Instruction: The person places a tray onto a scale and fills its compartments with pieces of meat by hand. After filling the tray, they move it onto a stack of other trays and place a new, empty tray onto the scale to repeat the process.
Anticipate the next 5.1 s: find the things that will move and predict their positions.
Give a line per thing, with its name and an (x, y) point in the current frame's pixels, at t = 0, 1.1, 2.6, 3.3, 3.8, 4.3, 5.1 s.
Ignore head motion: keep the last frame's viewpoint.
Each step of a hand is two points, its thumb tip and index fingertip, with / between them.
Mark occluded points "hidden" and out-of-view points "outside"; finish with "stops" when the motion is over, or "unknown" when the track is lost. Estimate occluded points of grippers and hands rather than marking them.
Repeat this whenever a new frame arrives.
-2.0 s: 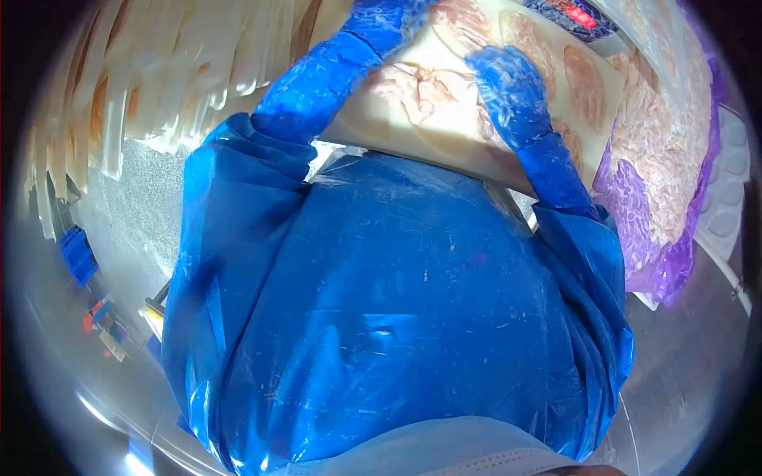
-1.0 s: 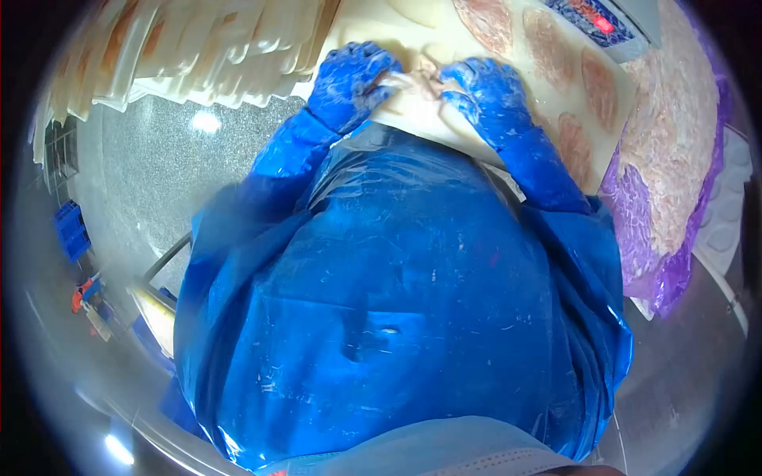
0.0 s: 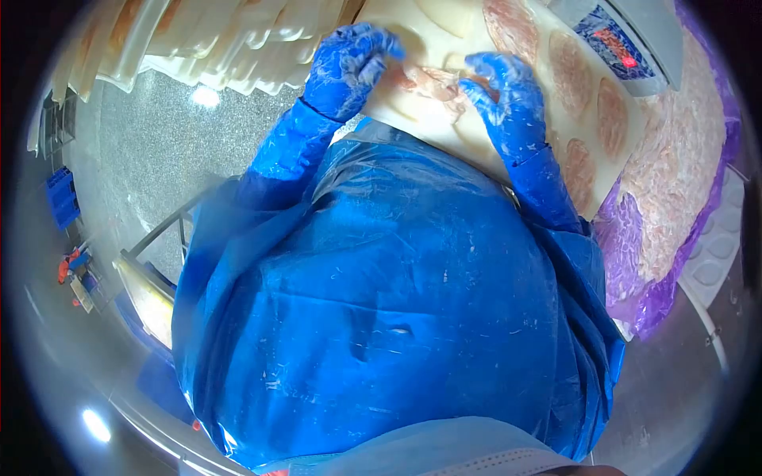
clump of raw meat strips: (411, 74) hidden (518, 84) hidden hidden hidden hidden
small clump of raw meat strips: (528, 142) (528, 142) (528, 142) (528, 142) (537, 143) (519, 119) (394, 76)
left hand: (400, 65)/(410, 51) outside (468, 65)/(474, 46) (479, 119)/(496, 70) (527, 114)/(536, 94) (510, 114)/(515, 99) (388, 73)/(405, 38)
right hand: (459, 85)/(466, 62) (424, 22)/outside (535, 100)/(537, 83) (537, 158)/(552, 131) (553, 144)/(564, 127) (501, 131)/(519, 109) (405, 107)/(402, 81)

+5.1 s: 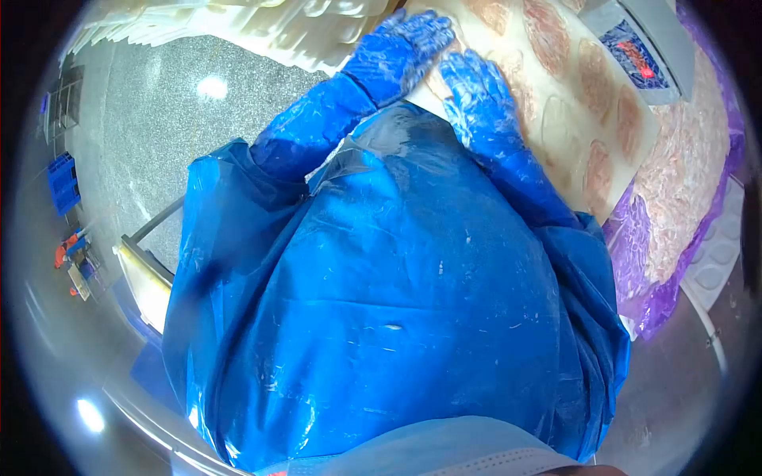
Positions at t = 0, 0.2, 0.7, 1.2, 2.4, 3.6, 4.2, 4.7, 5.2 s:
left hand: (431, 62)/(451, 31) (422, 59)/(441, 29) (481, 92)/(485, 39) (459, 54)/(457, 13) (542, 125)/(569, 91) (470, 76)/(468, 31) (512, 111)/(532, 73) (499, 92)/(513, 52) (482, 153)/(506, 122)
right hand: (447, 96)/(446, 71) (448, 128)/(448, 97) (494, 98)/(526, 57) (557, 70)/(555, 55) (636, 192)/(646, 186) (557, 93)/(552, 66) (544, 138)/(557, 110) (549, 149)/(548, 138) (522, 131)/(538, 98)

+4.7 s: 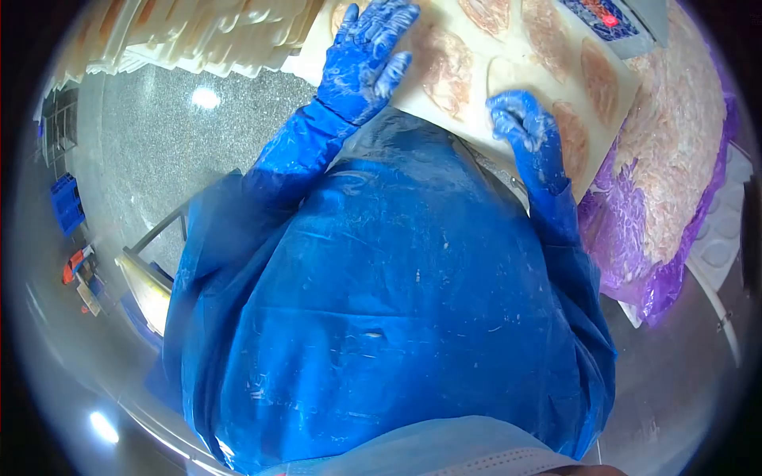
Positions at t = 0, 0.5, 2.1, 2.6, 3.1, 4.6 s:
handful of raw meat strips: hidden hidden (637, 183) (649, 187) (517, 120) (527, 98)
left hand: (418, 61)/(425, 16) (418, 128)/(440, 92) (468, 86)/(484, 51) (364, 50)/(344, 10) (465, 78)/(472, 42) (504, 110)/(526, 93)
right hand: (495, 114)/(491, 102) (457, 99)/(473, 61) (647, 193)/(651, 182) (668, 202)/(668, 190) (557, 143)/(559, 130) (562, 109)/(572, 95)

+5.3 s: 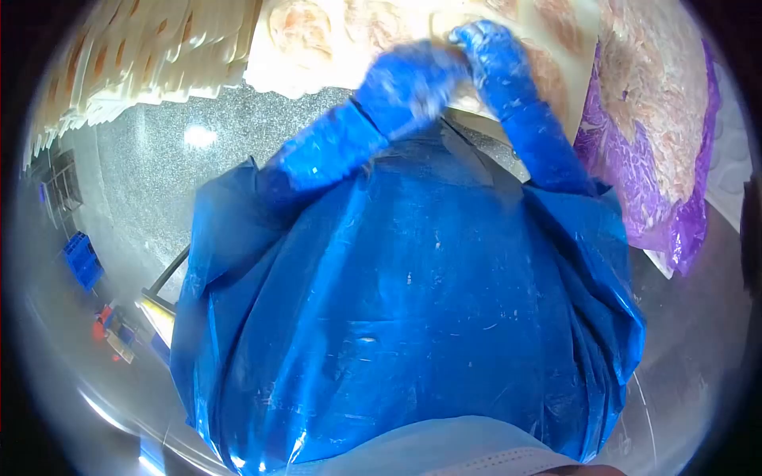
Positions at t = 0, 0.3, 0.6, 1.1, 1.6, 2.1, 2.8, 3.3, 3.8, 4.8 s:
handful of raw meat strips: (458, 59) (461, 56) (465, 55) (473, 54) (481, 52) (470, 53) stops
left hand: (455, 85)/(469, 66) (429, 54)/(457, 31) (397, 39)/(409, 3) (384, 45)/(389, 7) (470, 83)/(474, 31) (444, 107)/(453, 53) (385, 49)/(362, 1) (313, 71)/(282, 29) (291, 76)/(268, 34) (374, 60)/(354, 10)
right hand: (468, 45)/(454, 32) (455, 89)/(474, 45) (433, 47)/(456, 4) (431, 65)/(446, 13) (472, 135)/(485, 87) (477, 85)/(489, 41) (399, 56)/(407, 1) (333, 53)/(323, 4) (373, 5)/outside (391, 44)/outside

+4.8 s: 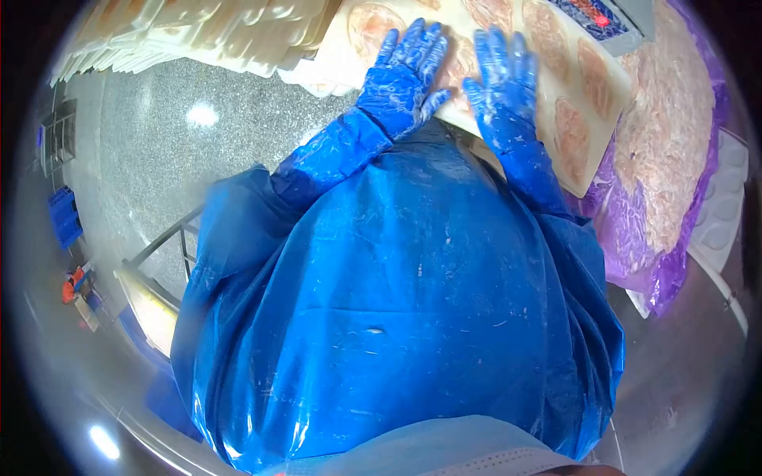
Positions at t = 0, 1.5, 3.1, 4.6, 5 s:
left hand: (446, 89)/(444, 38) outside (487, 132)/(518, 105) (557, 119)/(561, 69) (493, 75)/(482, 23)
right hand: (462, 77)/(477, 36) (558, 26)/(569, 7) (533, 139)/(526, 125) (643, 125)/(645, 114) (623, 74)/(625, 63)

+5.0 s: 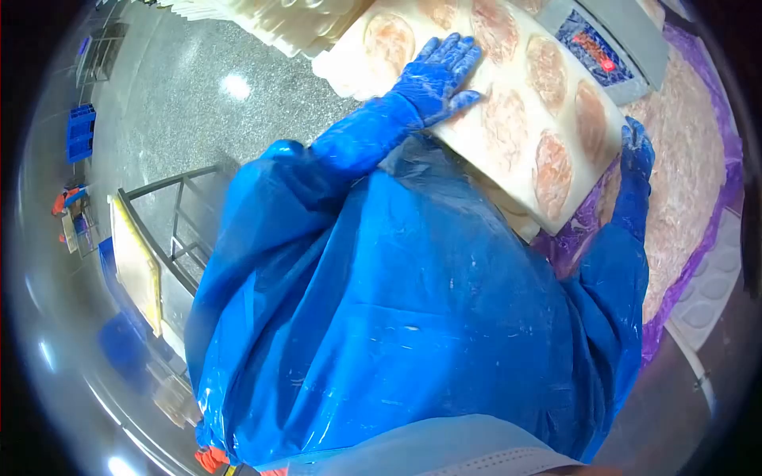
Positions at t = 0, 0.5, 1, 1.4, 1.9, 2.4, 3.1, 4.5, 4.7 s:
white plastic tray with leaf-shaped compartments: (488, 74) (514, 78) (601, 34) (626, 34) hidden hidden hidden hidden hidden
large handful of raw meat strips: hidden hidden hidden hidden hidden hidden (617, 198) (542, 111) (537, 122)
left hand: (480, 93)/(480, 45) (360, 24)/(354, 7) outside outside unknown
right hand: (626, 126)/(630, 117) (667, 157)/(655, 143) (685, 179)/(682, 163) (688, 140)/(689, 125) unknown

